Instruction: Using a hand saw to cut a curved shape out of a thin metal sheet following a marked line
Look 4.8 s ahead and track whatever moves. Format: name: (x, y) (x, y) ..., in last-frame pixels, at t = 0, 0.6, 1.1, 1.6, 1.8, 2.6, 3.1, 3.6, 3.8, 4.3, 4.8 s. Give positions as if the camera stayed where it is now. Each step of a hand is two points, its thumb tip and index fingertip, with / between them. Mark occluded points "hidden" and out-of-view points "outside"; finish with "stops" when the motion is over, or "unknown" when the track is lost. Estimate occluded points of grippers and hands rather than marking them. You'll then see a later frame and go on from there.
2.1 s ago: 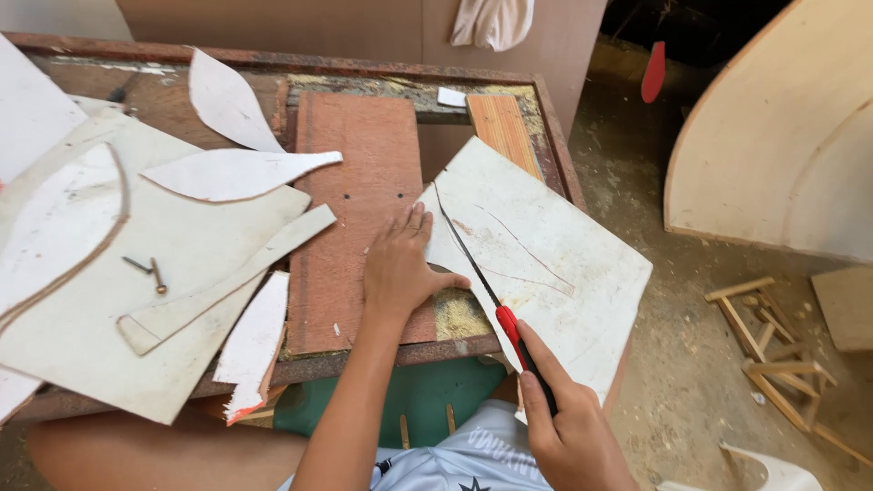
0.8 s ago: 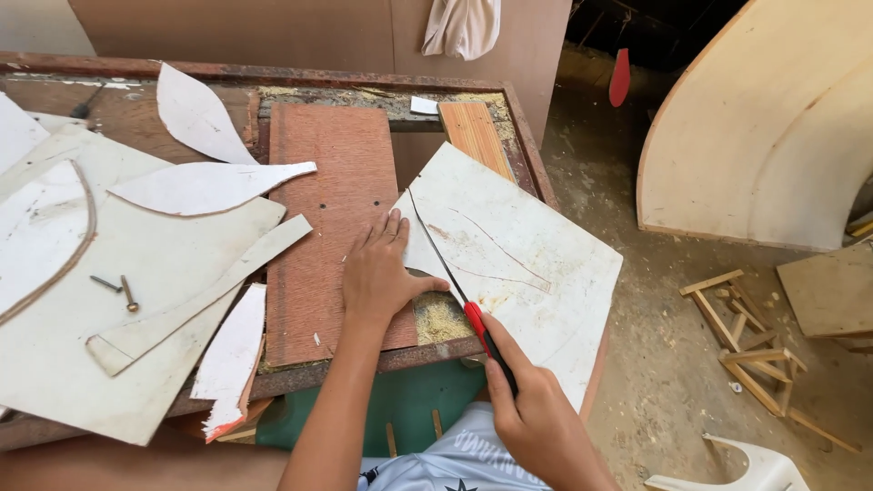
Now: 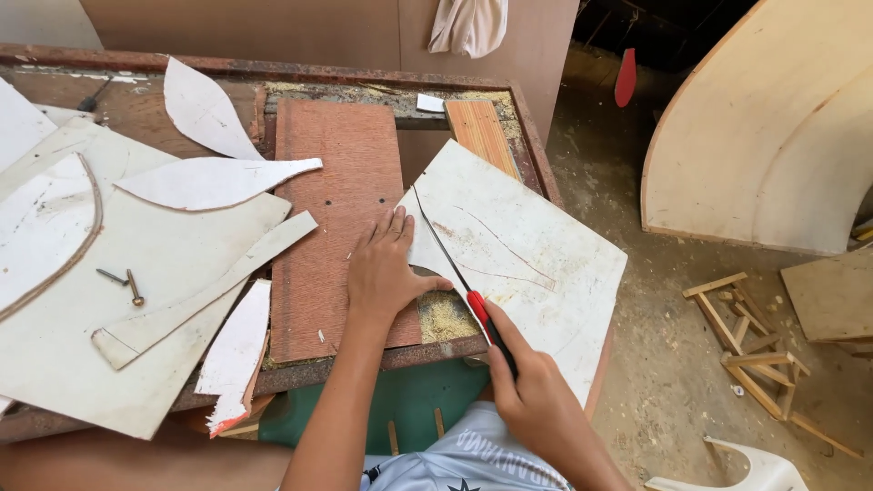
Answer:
hand saw with red and black handle: (476, 301) (487, 307) (470, 296) (464, 289) (496, 338) (499, 325) (510, 350) (504, 329) (499, 323) (473, 286) (471, 279)
right hand: (492, 354)/(484, 300) (507, 362)/(499, 310) (486, 348)/(477, 295) (479, 339)/(471, 288) (522, 403)/(511, 346) (519, 380)/(506, 326) (537, 416)/(526, 354) (528, 385)/(517, 330) (519, 378)/(505, 323) (489, 332)/(482, 287) (489, 322)/(479, 278)

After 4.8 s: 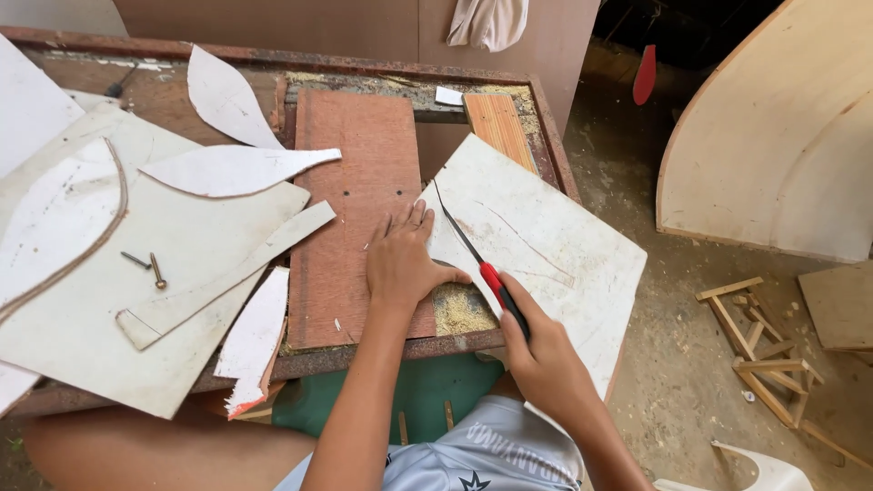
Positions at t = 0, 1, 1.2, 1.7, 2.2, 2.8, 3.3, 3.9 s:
hand saw with red and black handle: (488, 273) (476, 255) (474, 255) (477, 238) (512, 293) (571, 336) (542, 325) (538, 328)
right hand: (506, 317)/(497, 272) (493, 296)/(487, 260) (489, 294)/(483, 259) (493, 274)/(488, 241) (537, 348)/(530, 300) (616, 408)/(604, 348) (580, 391)/(571, 338) (576, 396)/(565, 340)

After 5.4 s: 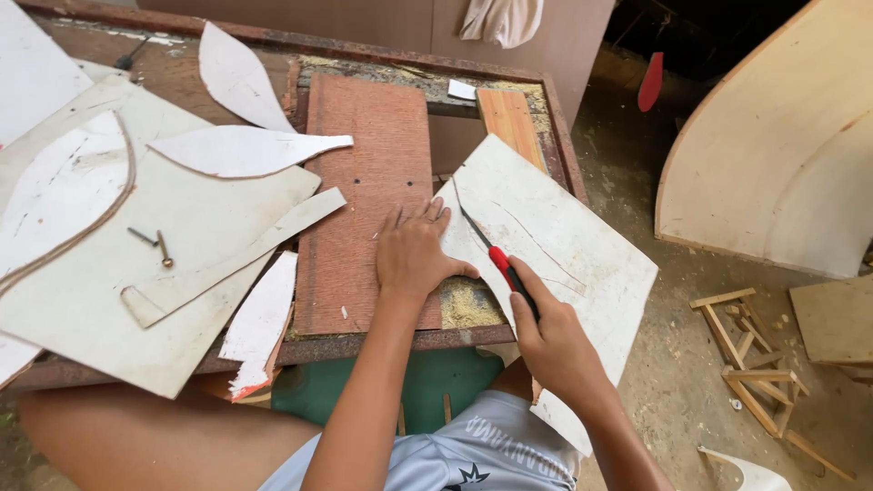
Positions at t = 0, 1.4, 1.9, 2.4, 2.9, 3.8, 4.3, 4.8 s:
hand saw with red and black handle: (498, 256) (490, 242) (536, 293) (504, 257) (519, 261) (513, 279) (491, 258) (491, 271)
left hand: (482, 272)/(450, 210) (478, 272)/(449, 212) (483, 269)/(448, 207) (482, 271)/(448, 209) (482, 268)/(446, 208) (477, 277)/(460, 215) (462, 245)/(446, 204) (459, 244)/(447, 202)
right hand: (518, 301)/(507, 263) (505, 280)/(499, 247) (559, 346)/(544, 296) (515, 289)/(500, 249) (539, 298)/(527, 261) (513, 332)/(502, 300) (486, 302)/(474, 278) (493, 320)/(473, 313)

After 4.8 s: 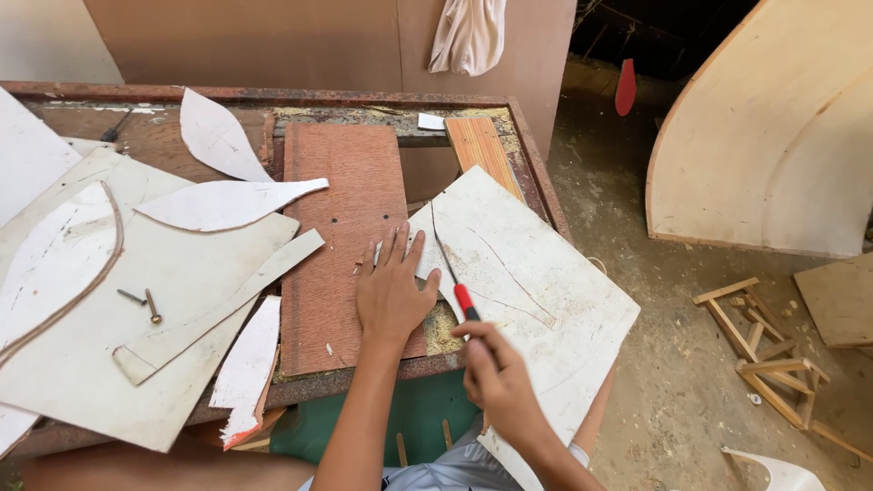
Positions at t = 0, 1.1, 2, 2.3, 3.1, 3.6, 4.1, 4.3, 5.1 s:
hand saw with red and black handle: (462, 295) (465, 317) (503, 339) (516, 370) (501, 341) (507, 342) (465, 288) (463, 289) (430, 216)
left hand: (436, 270)/(421, 231) (453, 297)/(415, 239) (454, 301)/(409, 234) (456, 300)/(410, 234) (455, 301)/(411, 235) (455, 301)/(411, 236) (459, 307)/(411, 240) (457, 308)/(411, 241) (448, 307)/(412, 241)
right hand: (468, 342)/(450, 338) (479, 366)/(474, 326) (541, 386)/(517, 350) (554, 422)/(533, 385) (531, 387)/(512, 347) (544, 390)/(524, 345) (493, 318)/(477, 291) (487, 320)/(472, 292) (439, 236)/(437, 216)

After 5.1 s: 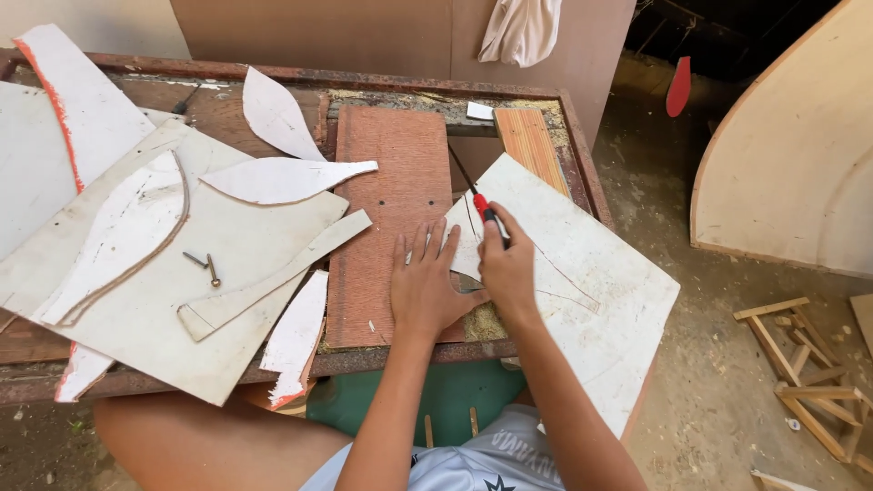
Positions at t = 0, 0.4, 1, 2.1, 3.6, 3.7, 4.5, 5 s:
hand saw with red and black handle: (480, 203) (551, 315) (554, 354) (534, 326) (484, 244) (484, 237) (504, 283) (487, 245)
right hand: (489, 223)/(487, 204) (585, 367)/(567, 327) (585, 412)/(568, 357) (564, 372)/(541, 330) (491, 258)/(485, 233) (499, 251)/(489, 229) (520, 313)/(508, 282) (502, 264)/(494, 244)

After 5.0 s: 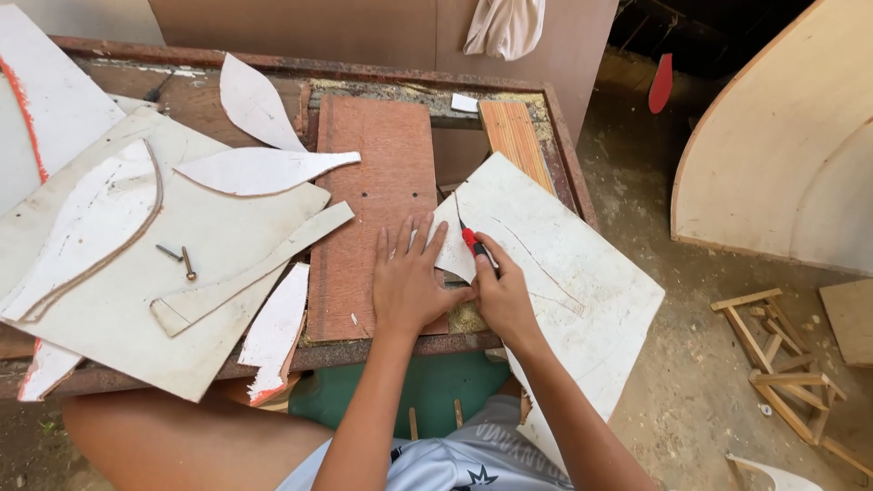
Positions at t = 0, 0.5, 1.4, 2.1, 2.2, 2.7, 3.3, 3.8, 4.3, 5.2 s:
hand saw with red and black handle: (469, 237) (459, 237) (526, 188) (558, 321) (571, 318) (670, 311) (566, 319) (527, 338) (527, 347) (527, 339)
white sheet with marked curved outline: (548, 288) (546, 285) (552, 296) (531, 294) (531, 294) (534, 289) (533, 291) (531, 292) (535, 275) (536, 274)
left hand: (480, 294)/(446, 224) (464, 279)/(442, 226) (481, 300)/(447, 234) (448, 256)/(431, 208) (446, 258)/(425, 195) (409, 217)/(389, 173) (448, 242)/(439, 202) (477, 282)/(437, 208) (481, 279)/(433, 209) (475, 286)/(434, 212)
right hand: (484, 256)/(476, 236) (458, 264)/(461, 236) (543, 249)/(541, 203) (584, 374)/(577, 333) (592, 374)/(588, 333) (676, 370)/(682, 335) (582, 384)/(588, 335) (559, 396)/(539, 347) (565, 411)/(545, 358) (560, 398)/(534, 346)

